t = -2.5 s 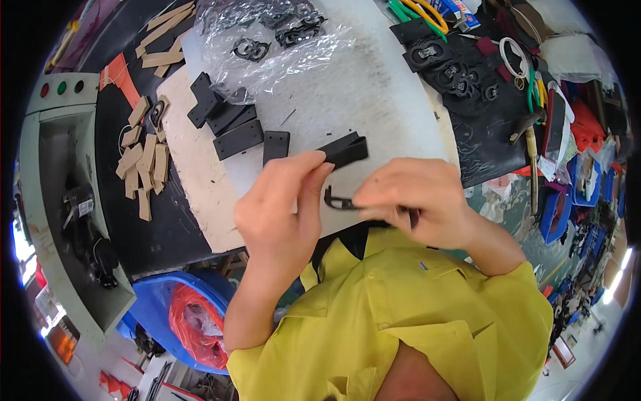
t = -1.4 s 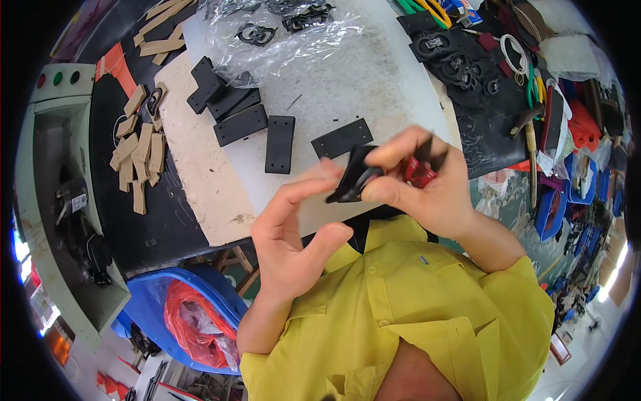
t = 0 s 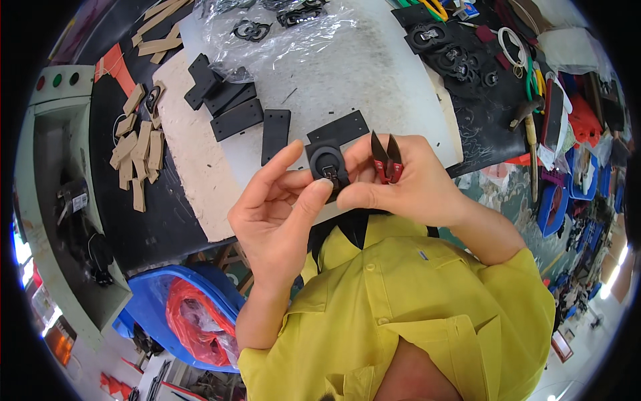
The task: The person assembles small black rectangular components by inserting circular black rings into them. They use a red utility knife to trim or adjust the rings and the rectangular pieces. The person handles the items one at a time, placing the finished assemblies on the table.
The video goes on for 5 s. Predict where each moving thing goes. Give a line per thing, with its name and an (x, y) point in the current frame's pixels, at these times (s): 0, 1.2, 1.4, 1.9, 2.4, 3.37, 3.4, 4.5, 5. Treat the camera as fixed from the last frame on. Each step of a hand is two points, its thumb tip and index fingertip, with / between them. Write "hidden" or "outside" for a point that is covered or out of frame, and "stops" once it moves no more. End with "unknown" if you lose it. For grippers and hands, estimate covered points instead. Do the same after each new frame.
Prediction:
red-handled thread snips: (387, 163) (384, 152) (370, 153) (354, 176) (353, 160) (374, 142) (378, 146) (391, 168) (364, 176)
black rectangular leather piece: (327, 166) (342, 201) (314, 197) (321, 202) (304, 181) (304, 155) (304, 156) (322, 178) (304, 155)
left hand: (326, 191)/(297, 143) (338, 193)/(332, 182) (312, 183)/(312, 177) (316, 189)/(317, 182) (301, 177)/(293, 167) (290, 169)/(274, 162) (295, 172)/(277, 160) (294, 193)/(298, 181) (274, 177)/(285, 150)
right hand: (343, 188)/(353, 180) (348, 160)/(355, 162) (368, 161)/(357, 141) (385, 174)/(362, 167) (366, 180)/(358, 168) (326, 162)/(324, 163) (329, 158)/(327, 160) (387, 176)/(374, 163) (360, 178)/(348, 160)

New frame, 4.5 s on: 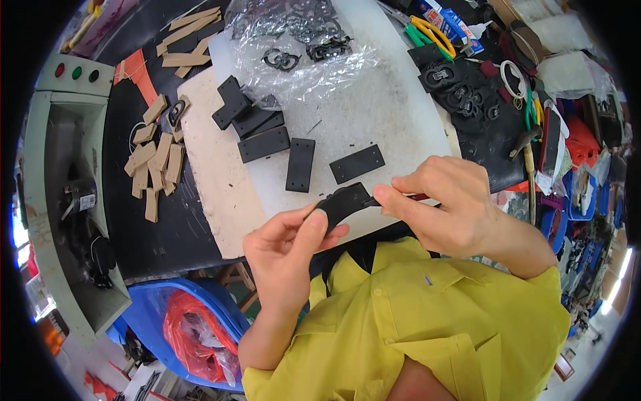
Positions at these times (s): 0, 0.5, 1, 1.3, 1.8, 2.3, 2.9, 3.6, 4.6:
red-handled thread snips: (406, 197) (383, 204) (400, 194) (403, 174) (412, 190) (478, 87) (390, 158) (389, 242) (382, 246)
black rectangular leather piece: (342, 205) (326, 182) (338, 185) (364, 201) (360, 217) (437, 83) stops
black double-ring buckle: hidden hidden (334, 185) (361, 206) (360, 219) (438, 82) (444, 86) stops
black double-ring buckle: (280, 59) (280, 59) (280, 59) (280, 59) (280, 59) (280, 53) (325, 190) (329, 214) (331, 220)
left hand: (317, 217)/(320, 206) (301, 201)/(310, 177) (330, 210)/(314, 181) (332, 218)/(335, 203) (344, 215)/(345, 211) (277, 54)/(262, 43) (319, 194)/(304, 172) (334, 218)/(328, 204) (322, 219)/(311, 211)
right hand: (401, 205)/(392, 193) (378, 206)/(371, 190) (363, 201)/(361, 196) (381, 193)/(376, 202) (384, 209)/(384, 203) (455, 79)/(457, 64) (350, 184)/(352, 177) (369, 218)/(363, 206) (359, 227)/(362, 215)

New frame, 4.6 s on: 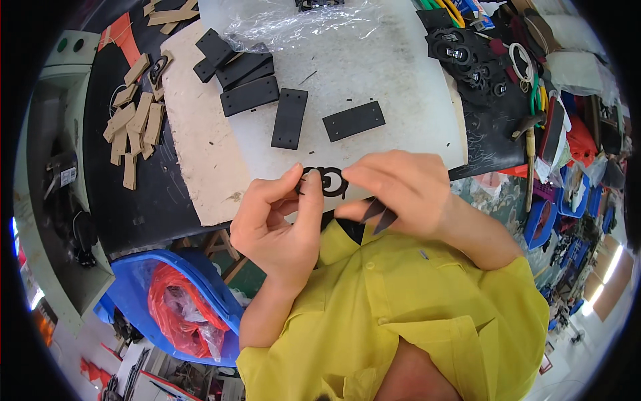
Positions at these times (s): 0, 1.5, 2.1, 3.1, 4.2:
red-handled thread snips: (380, 214) (438, 156) (419, 196) (401, 165) (407, 147)
black rectangular leather piece: (354, 120) (365, 158) (354, 186) (344, 167) (353, 192)
black double-ring buckle: (322, 181) (372, 175) (363, 195) (351, 170) hidden
left hand: (313, 180)/(300, 170) (348, 204)/(345, 171) (332, 187)/(338, 173) (342, 186)/(320, 139) (355, 188)/(349, 171)
right hand: (354, 191)/(359, 177) (385, 176)/(382, 154) (367, 200)/(379, 179) (359, 187)/(365, 181) (367, 158)/(375, 169)

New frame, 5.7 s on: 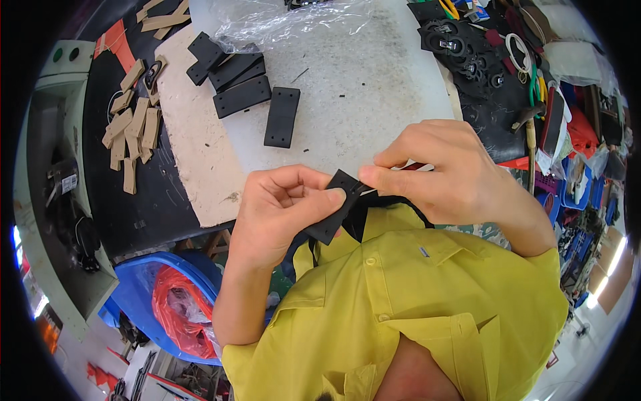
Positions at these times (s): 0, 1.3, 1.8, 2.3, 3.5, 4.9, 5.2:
red-handled thread snips: (399, 174) (385, 120) (393, 171) (376, 165) (416, 179) (413, 136) (506, 59)
black rectangular leather piece: (334, 207) (326, 145) (325, 169) (340, 171) (365, 151) (337, 172) (444, 45)
black double-ring buckle: hidden hidden hidden (333, 168) (360, 147) (342, 177) (450, 47)
left hand: (335, 192)/(335, 187) (328, 172)/(304, 141) (300, 177)/(298, 161) (315, 196)/(311, 179) (328, 188)/(321, 162) (302, 162)/(306, 160) (299, 64)/(298, 63)
right hand: (397, 182)/(379, 176) (353, 144)/(351, 140) (386, 180)/(381, 147) (392, 178)/(389, 161) (366, 185)/(375, 167) (369, 151)/(362, 160) (470, 46)/(456, 50)

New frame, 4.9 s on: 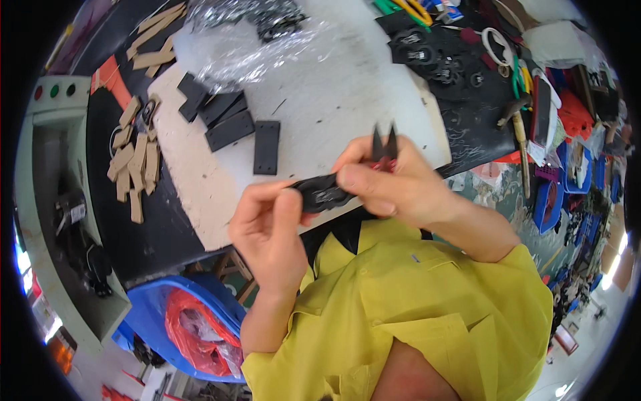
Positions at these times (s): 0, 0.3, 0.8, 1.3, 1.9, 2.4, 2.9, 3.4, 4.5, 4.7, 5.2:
red-handled thread snips: (384, 152) (474, 59) (326, 32) (337, 59) (355, 176) (361, 175) (346, 158) (351, 232) (345, 167) (349, 165) (359, 180)
black rectangular leather piece: (320, 192) (413, 56) stops
black double-ring buckle: (325, 196) (418, 57) stops
black rectangular leather piece: (266, 147) (266, 147) (266, 147) (266, 147) (266, 147) (266, 147) (266, 147) (266, 147) (253, 140) (247, 141) (285, 162)
black rectangular leather piece: hidden hidden hidden hidden hidden hidden hidden hidden (267, 132) (268, 147) (279, 141)
black double-ring buckle: hidden hidden (276, 36) (288, 61) (289, 158) (263, 183) (280, 191) (289, 203) (291, 164) (291, 163) (290, 190)
black double-ring buckle: hidden hidden hidden (325, 144) (325, 144) (331, 145) (301, 65) stops
left hand: (285, 187)/(290, 184) (273, 99)/(273, 98) (273, 30)/(254, 23) (267, 68)/(267, 58) (286, 148)/(282, 138) (269, 181)/(260, 158) (279, 191)/(261, 171) (288, 202)/(275, 184) (243, 173)/(240, 156) (232, 171)/(230, 156) (252, 180)/(259, 162)
right hand: (343, 172)/(340, 180) (436, 53)/(424, 58) (316, 41)/(309, 31) (311, 60)/(307, 44) (332, 165)/(321, 143) (353, 174)/(341, 161) (308, 184)/(311, 175) (333, 213)/(319, 199) (329, 170)/(301, 160) (331, 164)/(306, 155) (321, 188)/(304, 180)

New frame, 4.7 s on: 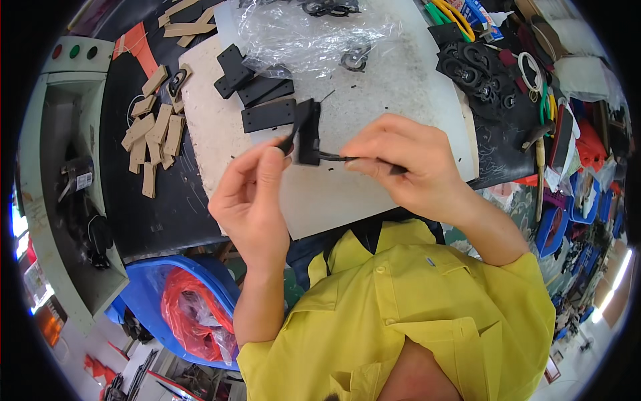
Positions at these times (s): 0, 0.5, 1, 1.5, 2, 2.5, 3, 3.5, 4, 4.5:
red-handled thread snips: (395, 167) (407, 184) (422, 198) (428, 210) (416, 193) (433, 177) (413, 203) (399, 190) (376, 199) (380, 211)
black rectangular leather piece: (295, 126) (337, 154) (362, 180) (366, 197) (360, 177) (351, 194) (359, 199) (340, 211) (348, 218) (337, 192)
black rectangular leather piece: (309, 135) (324, 131) stops
black double-ring buckle: (335, 156) (336, 184) (365, 199) (372, 205) (363, 183) (353, 179) hidden hidden hidden hidden
left hand: (273, 155)/(270, 139) (297, 168)/(305, 150) (343, 207)/(334, 179) (351, 211)/(350, 192) (351, 196)/(334, 158) (343, 216)/(332, 179) (363, 215)/(355, 190) (334, 199)/(331, 190) (349, 208)/(345, 199) (331, 183)/(325, 171)
right hand: (375, 163)/(354, 151) (367, 186)/(353, 176) (377, 209)/(381, 190) (376, 208)/(392, 188) (372, 204)/(384, 194) (383, 191)/(381, 178) (390, 194)/(386, 189) (399, 198)/(384, 176) (406, 201)/(395, 193) (379, 216)/(369, 209)

